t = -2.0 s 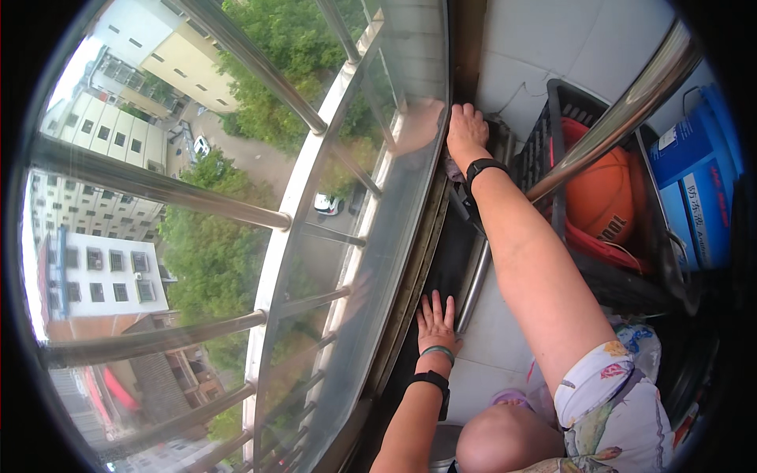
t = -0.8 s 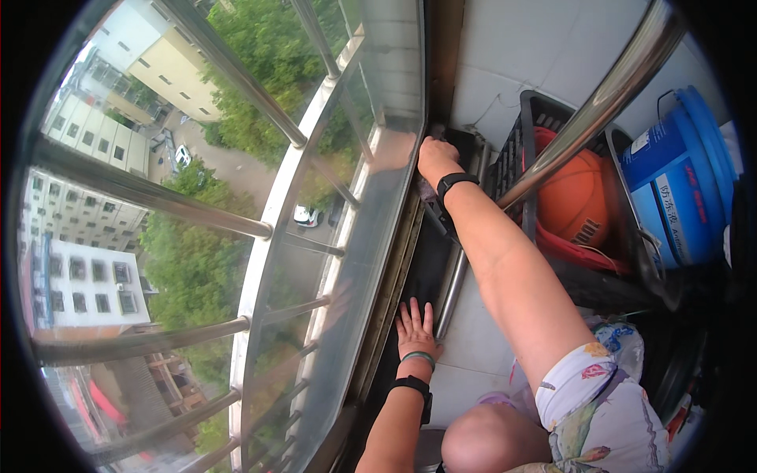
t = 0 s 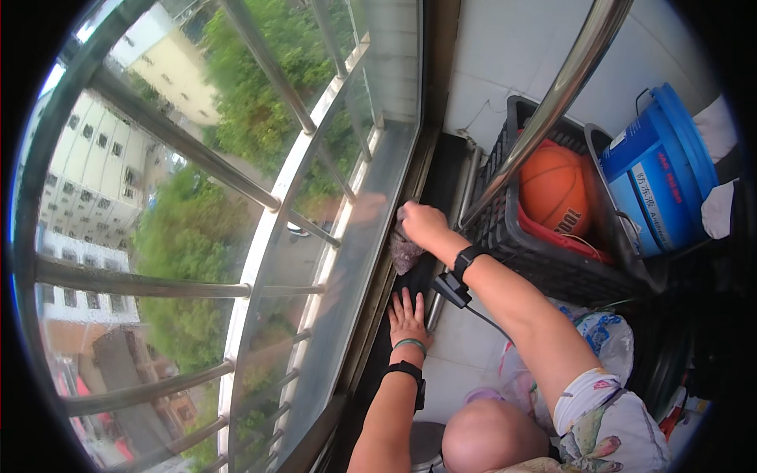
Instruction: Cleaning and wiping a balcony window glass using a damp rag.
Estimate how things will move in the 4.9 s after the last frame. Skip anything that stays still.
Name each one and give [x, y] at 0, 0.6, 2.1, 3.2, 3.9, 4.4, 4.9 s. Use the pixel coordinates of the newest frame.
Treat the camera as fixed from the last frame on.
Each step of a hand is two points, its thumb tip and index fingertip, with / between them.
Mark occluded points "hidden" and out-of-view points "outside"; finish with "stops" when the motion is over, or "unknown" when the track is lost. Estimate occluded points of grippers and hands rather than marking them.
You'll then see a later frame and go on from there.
gray-purple rag: [405, 248] [426, 156] [425, 161] [420, 229] [407, 232] [417, 273] [400, 288]
right hand: [408, 217]/[409, 213] [422, 133]/[425, 128] [419, 177]/[419, 178] [418, 209]/[419, 205] [409, 227]/[408, 222] [389, 291]/[390, 288] [403, 266]/[402, 256]

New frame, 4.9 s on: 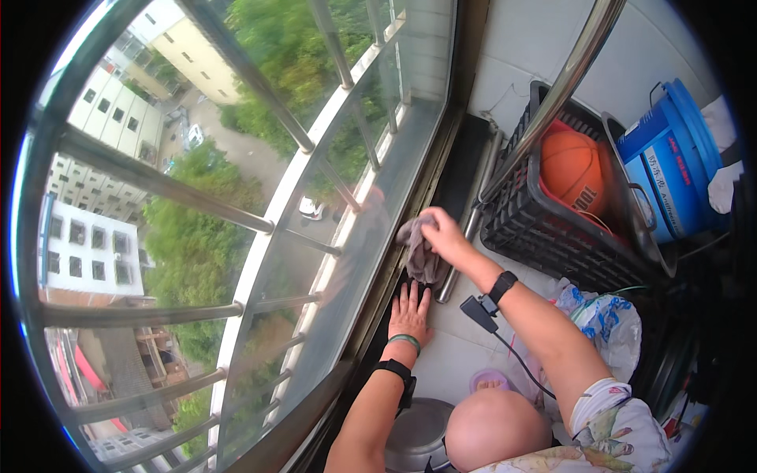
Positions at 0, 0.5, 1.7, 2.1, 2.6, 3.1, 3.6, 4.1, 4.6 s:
gray-purple rag: [418, 248] [447, 136] [447, 141] [458, 128] [470, 105] [472, 112] [455, 111] [449, 160] [418, 249]
right hand: [423, 226]/[422, 217] [463, 106]/[469, 103] [452, 107]/[452, 102] [465, 79]/[464, 78] [458, 65]/[454, 71] [457, 75]/[448, 78] [450, 127]/[451, 124] [430, 180]/[431, 177] [398, 276]/[394, 272]

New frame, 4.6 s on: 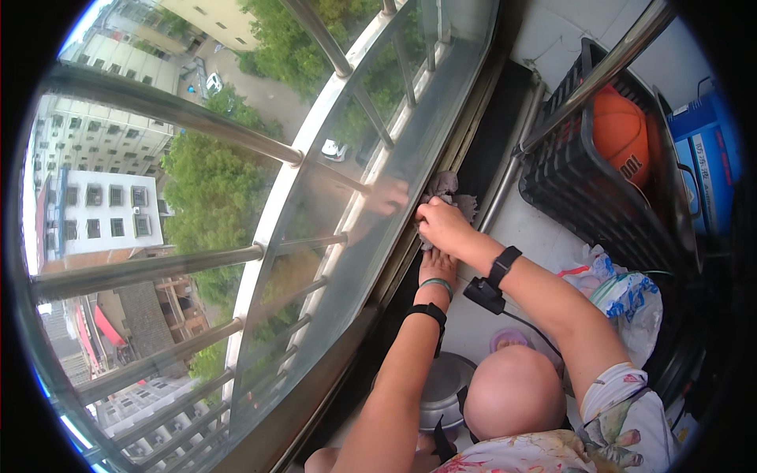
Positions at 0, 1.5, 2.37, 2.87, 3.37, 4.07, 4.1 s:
gray-purple rag: [447, 195] [423, 218] [412, 249] [477, 125] [455, 157] [465, 167] [465, 169]
left hand: [453, 272]/[452, 245] [451, 269]/[453, 232] [447, 287]/[440, 263] [447, 295]/[443, 256] [442, 291]/[441, 256] unknown
right hand: [425, 222]/[421, 218] [428, 209]/[428, 201] [404, 254]/[407, 243] [478, 118]/[483, 107] [442, 167]/[449, 155] [444, 193]/[440, 186] [445, 197]/[440, 191]

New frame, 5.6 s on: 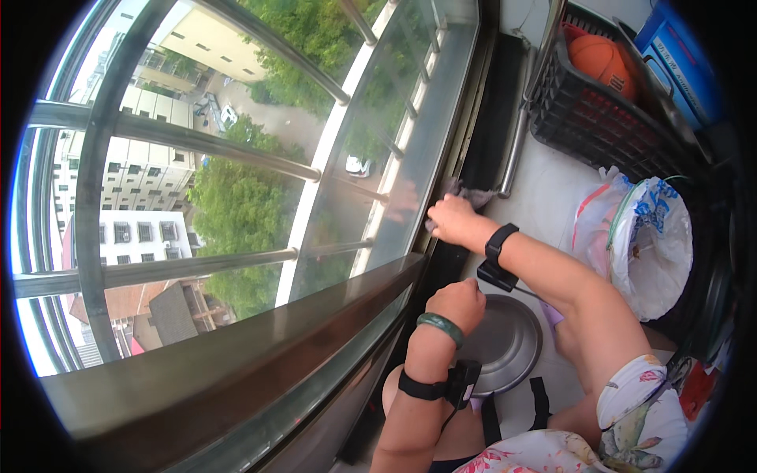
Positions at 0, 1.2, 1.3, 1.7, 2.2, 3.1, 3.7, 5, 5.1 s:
gray-purple rag: [459, 199] [471, 169] [453, 195] [458, 183] [462, 181] [453, 211] [459, 198] [457, 196] [456, 204]
left hand: [478, 292]/[471, 294] [478, 282]/[468, 277] [479, 281]/[468, 274] [493, 277]/[484, 265] [496, 270]/[486, 257] [471, 274]/[469, 268] [467, 281]/[462, 275] [480, 276]/[473, 266] [481, 274]/[474, 264]
right hand: [440, 228]/[441, 221] [445, 200]/[446, 187] [444, 178]/[448, 166] [460, 145]/[460, 145] [463, 164]/[465, 165] [433, 231]/[443, 227] [457, 173]/[464, 169] [459, 169]/[468, 169] [455, 192]/[465, 190]

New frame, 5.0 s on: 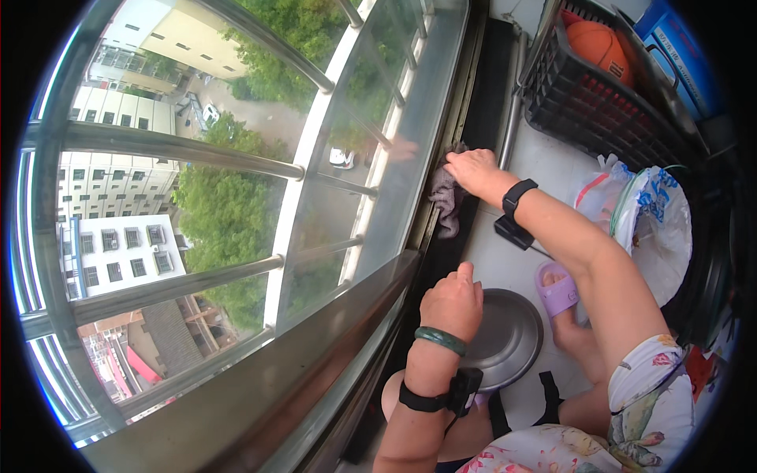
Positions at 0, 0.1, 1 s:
gray-purple rag: [446, 195] [445, 203] [435, 238]
right hand: [447, 166]/[457, 165] [444, 191]/[454, 189] [444, 213]/[440, 212]

